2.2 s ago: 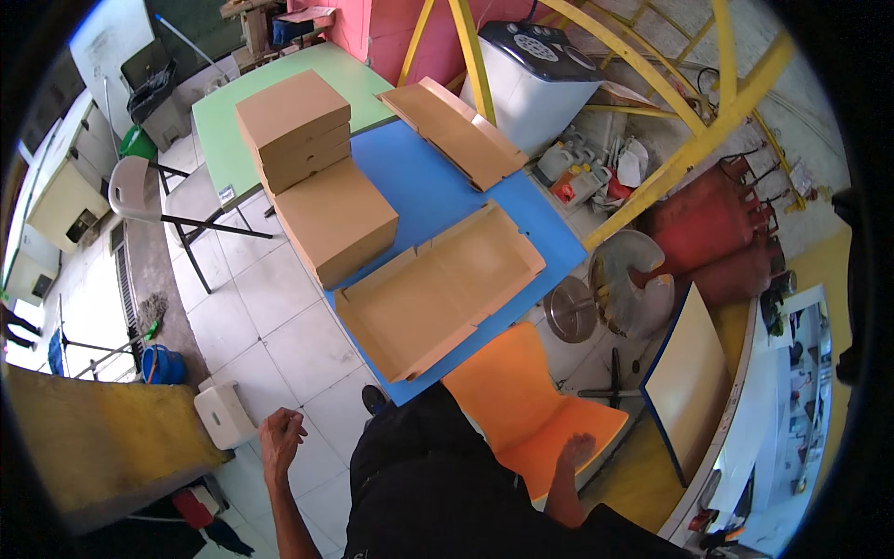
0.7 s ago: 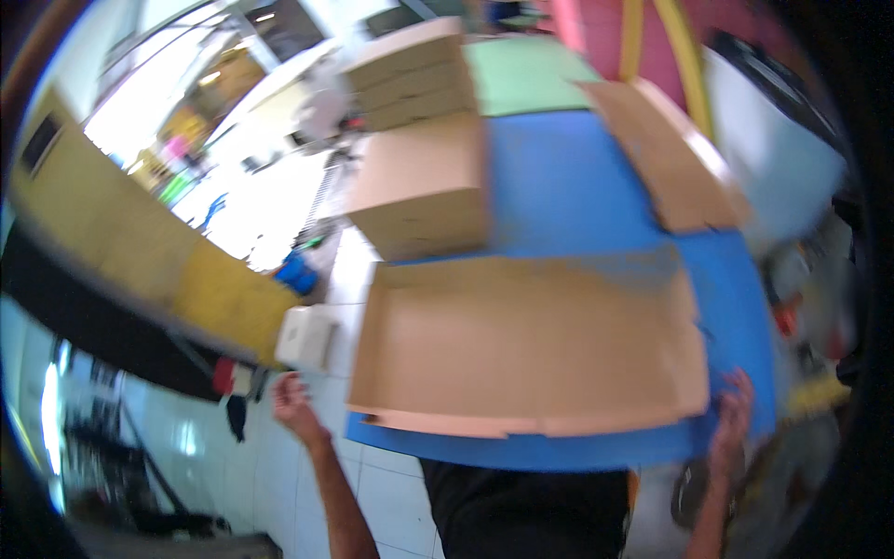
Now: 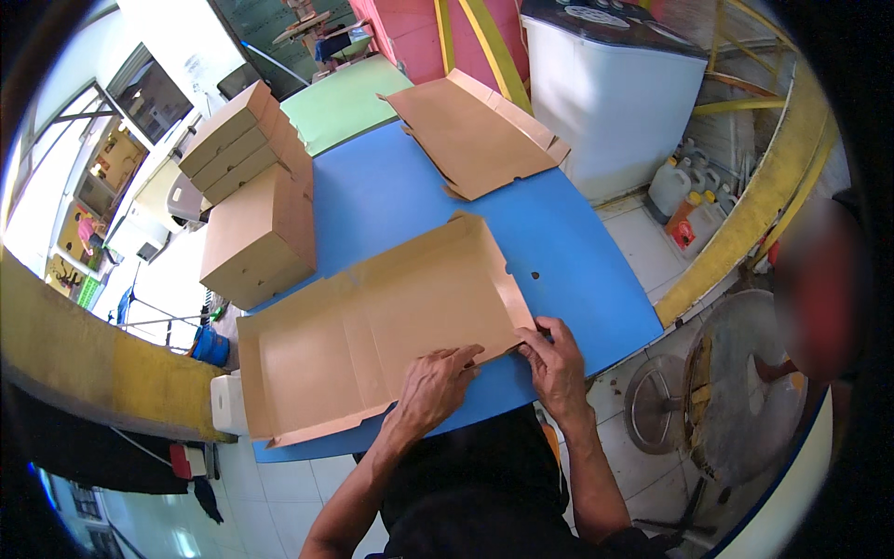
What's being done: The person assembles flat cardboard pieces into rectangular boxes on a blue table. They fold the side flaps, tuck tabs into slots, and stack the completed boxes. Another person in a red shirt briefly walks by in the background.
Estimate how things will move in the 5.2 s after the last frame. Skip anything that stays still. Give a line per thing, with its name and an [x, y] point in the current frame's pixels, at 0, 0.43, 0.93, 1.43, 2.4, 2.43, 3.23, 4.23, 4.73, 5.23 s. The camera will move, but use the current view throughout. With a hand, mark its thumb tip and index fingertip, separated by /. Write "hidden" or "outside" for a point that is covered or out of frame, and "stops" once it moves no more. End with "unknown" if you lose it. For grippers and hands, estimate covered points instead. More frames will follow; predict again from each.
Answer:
brown cardboard pizza box: [374, 330] [379, 339] [389, 330] [393, 333] [379, 346] [379, 345] [457, 347] [451, 257] stops
left hand: [477, 371]/[478, 348] [533, 342]/[524, 344] [539, 333]/[534, 331] [547, 329]/[541, 325] [521, 349]/[517, 348] [520, 348]/[517, 347] [565, 487]/[577, 485] [464, 396]/[457, 401] [466, 381]/[453, 386] [473, 379]/[466, 381]
right hand: [527, 347]/[520, 327] [526, 349]/[545, 329] [535, 341]/[547, 328] [549, 342]/[555, 332] [516, 351]/[539, 332] [514, 349]/[537, 329] [601, 327]/[606, 326] [497, 364]/[513, 356] [474, 392]/[491, 369] [474, 386]/[494, 362]

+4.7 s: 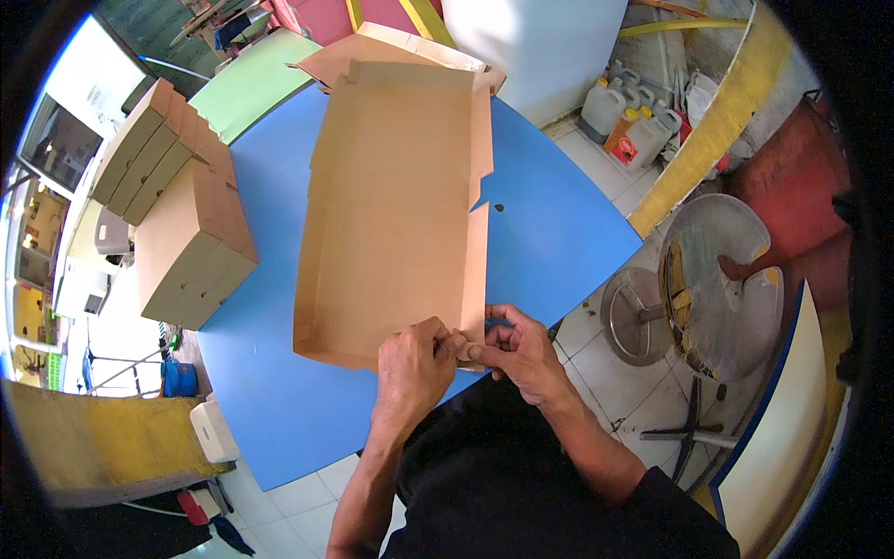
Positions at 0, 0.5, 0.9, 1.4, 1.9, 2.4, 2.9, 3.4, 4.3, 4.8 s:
brown cardboard pizza box: [397, 210] [399, 204] [396, 207] [377, 230] [333, 407] [318, 365] [331, 339] [347, 330] [339, 329] [336, 333]
left hand: [455, 337]/[443, 346] [464, 333]/[456, 337] [462, 346]/[457, 345] [402, 397]/[402, 387] [445, 485]/[431, 426] [428, 411]/[434, 394] [473, 312]/[473, 304] [499, 293]/[492, 289] [481, 277]/[474, 289] [488, 278]/[478, 287]
right hand: [468, 347]/[476, 317] [466, 340]/[477, 309] [470, 343]/[478, 306] [461, 370]/[453, 329] [535, 356]/[497, 338] [492, 350]/[482, 327] [486, 316]/[502, 268] [487, 310]/[503, 284] [487, 297]/[505, 280] [489, 300]/[504, 277]

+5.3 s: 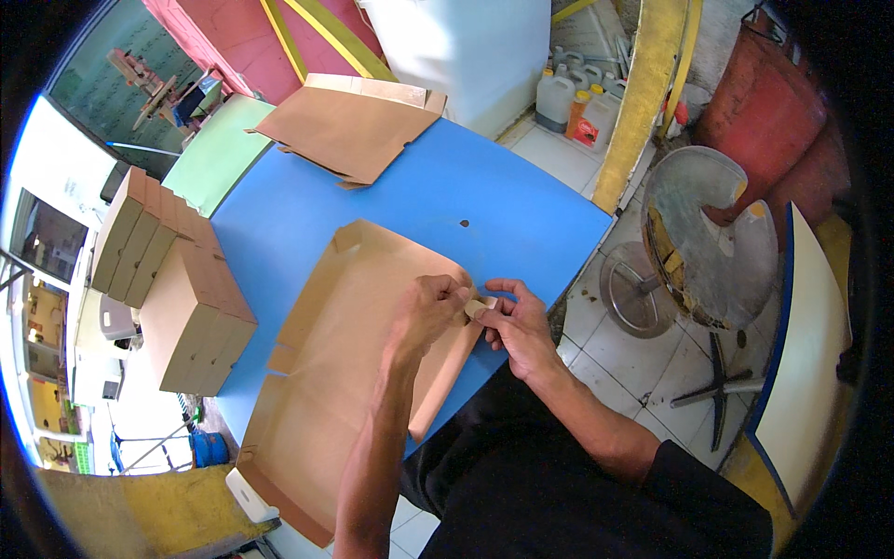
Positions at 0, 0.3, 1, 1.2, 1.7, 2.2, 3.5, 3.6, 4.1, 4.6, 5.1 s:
brown cardboard pizza box: [341, 373] [342, 376] [343, 383] [384, 406] [409, 238] [338, 280] [331, 278] [328, 276] [317, 275] [322, 286] [351, 352]
left hand: [466, 291]/[462, 305] [473, 292]/[470, 301] [481, 309]/[477, 297] [531, 386]/[533, 375] [536, 412]/[527, 399] [454, 374]/[449, 376] [423, 360]/[420, 364] [426, 358]/[423, 356] [432, 358]/[425, 350] [462, 356]/[437, 344] [364, 416]/[348, 399]
right hand: [473, 311]/[485, 290] [476, 308]/[490, 285] [494, 272]/[510, 243] [485, 280]/[491, 229] [569, 244]/[575, 238] [454, 300]/[453, 291] [436, 357]/[437, 324] [434, 356]/[435, 322] [430, 345]/[433, 313] [424, 348]/[423, 305] [440, 298]/[448, 267]

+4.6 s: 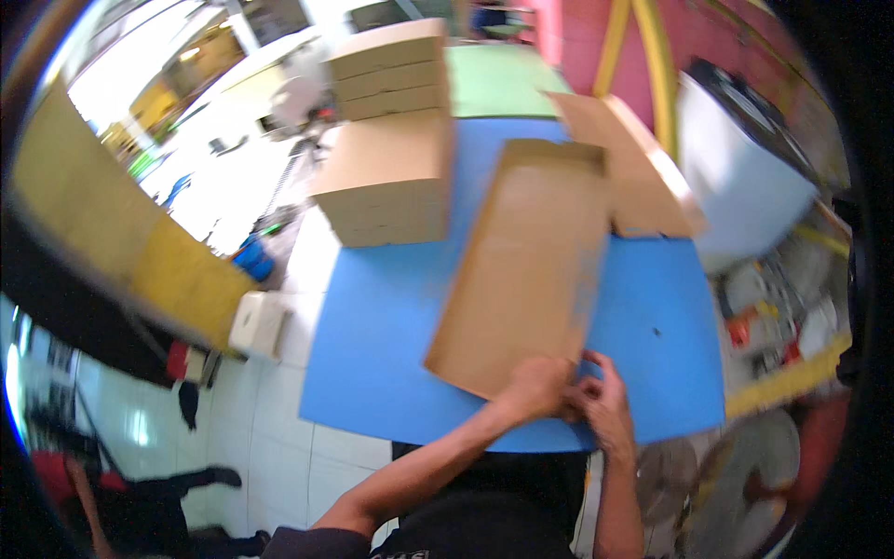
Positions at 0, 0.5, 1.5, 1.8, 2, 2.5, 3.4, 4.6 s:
brown cardboard pizza box: [528, 268] [512, 339] [514, 360] [516, 360] [522, 357] [515, 365] [508, 328] [520, 297]
left hand: [565, 415]/[557, 390] [471, 392]/[469, 367] [446, 324]/[446, 320] [446, 326]/[444, 324] [456, 338]/[446, 328] [451, 340]/[454, 339] [426, 349]/[405, 317] [579, 320]/[569, 326]
right hand: [562, 389]/[582, 357] [609, 369]/[620, 349] [567, 336]/[594, 307] [590, 328]/[594, 319] [593, 335]/[593, 338] [591, 331]/[593, 319] [575, 339]/[580, 328] [583, 309]/[582, 306]

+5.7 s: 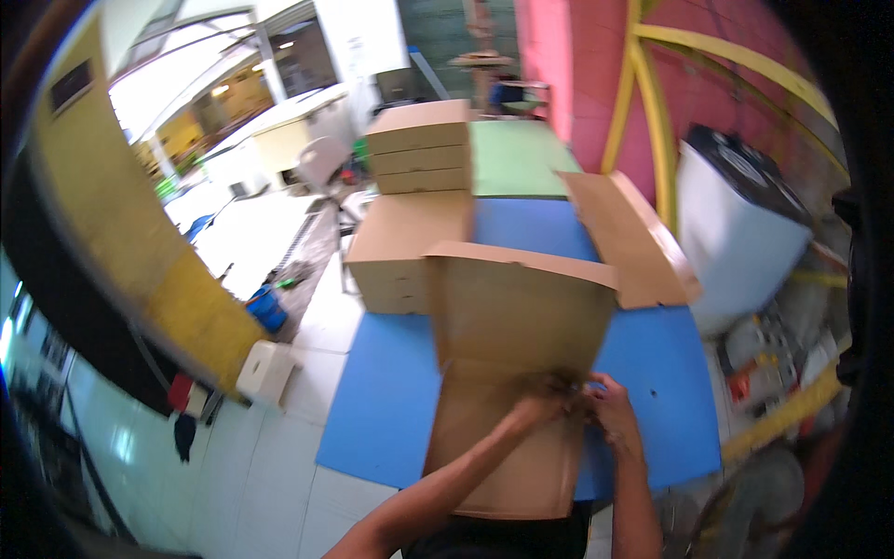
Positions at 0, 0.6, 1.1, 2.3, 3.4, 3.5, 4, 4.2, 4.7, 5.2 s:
brown cardboard pizza box: [514, 375] [503, 378] [544, 365] [552, 339] [592, 325] [586, 325] [580, 333] [581, 331] [577, 332] [574, 336]
left hand: [570, 398]/[568, 399] [567, 403]/[568, 403] [558, 399]/[555, 388] [502, 387]/[500, 360] [529, 389]/[524, 374] [526, 389]/[521, 375] [515, 393]/[507, 377] [513, 393]/[506, 375] [502, 386]/[487, 363] [496, 386]/[475, 353]
right hand: [580, 393]/[580, 380] [575, 398]/[581, 383] [608, 410]/[611, 395] [488, 375]/[494, 373] [494, 395]/[498, 385] [491, 395]/[496, 385] [499, 395]/[504, 386] [500, 395]/[505, 386] [496, 396]/[502, 389] [493, 398]/[501, 391]

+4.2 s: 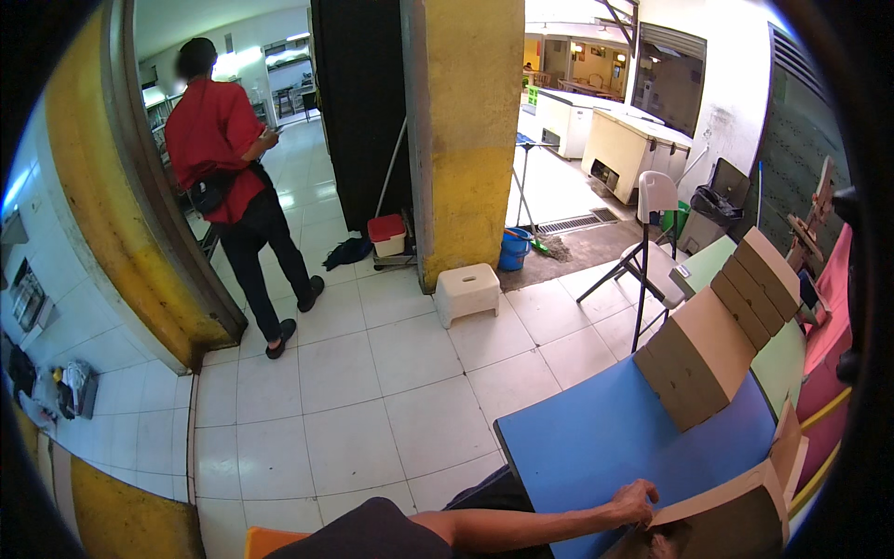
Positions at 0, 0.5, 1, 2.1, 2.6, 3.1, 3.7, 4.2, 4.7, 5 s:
brown cardboard pizza box: [719, 524] [718, 522] [714, 522] [677, 526] [642, 514] [651, 501] [667, 482] [669, 479] [669, 468] [637, 451]
left hand: [644, 517]/[651, 500] [647, 505]/[655, 480] [643, 501]/[658, 466] [644, 478]/[658, 466] [585, 477]/[624, 447] [569, 511]/[592, 478] [604, 479]/[623, 462] [609, 472]/[623, 456] [622, 487]/[627, 466] [609, 524]/[611, 519]
right hand: [649, 512]/[653, 509] [645, 510]/[649, 508] [643, 509]/[646, 509] outside outside outside/[662, 556] [623, 557]/[658, 555] [623, 558]/[657, 556] [620, 554]/[657, 549] [606, 544]/[646, 536]

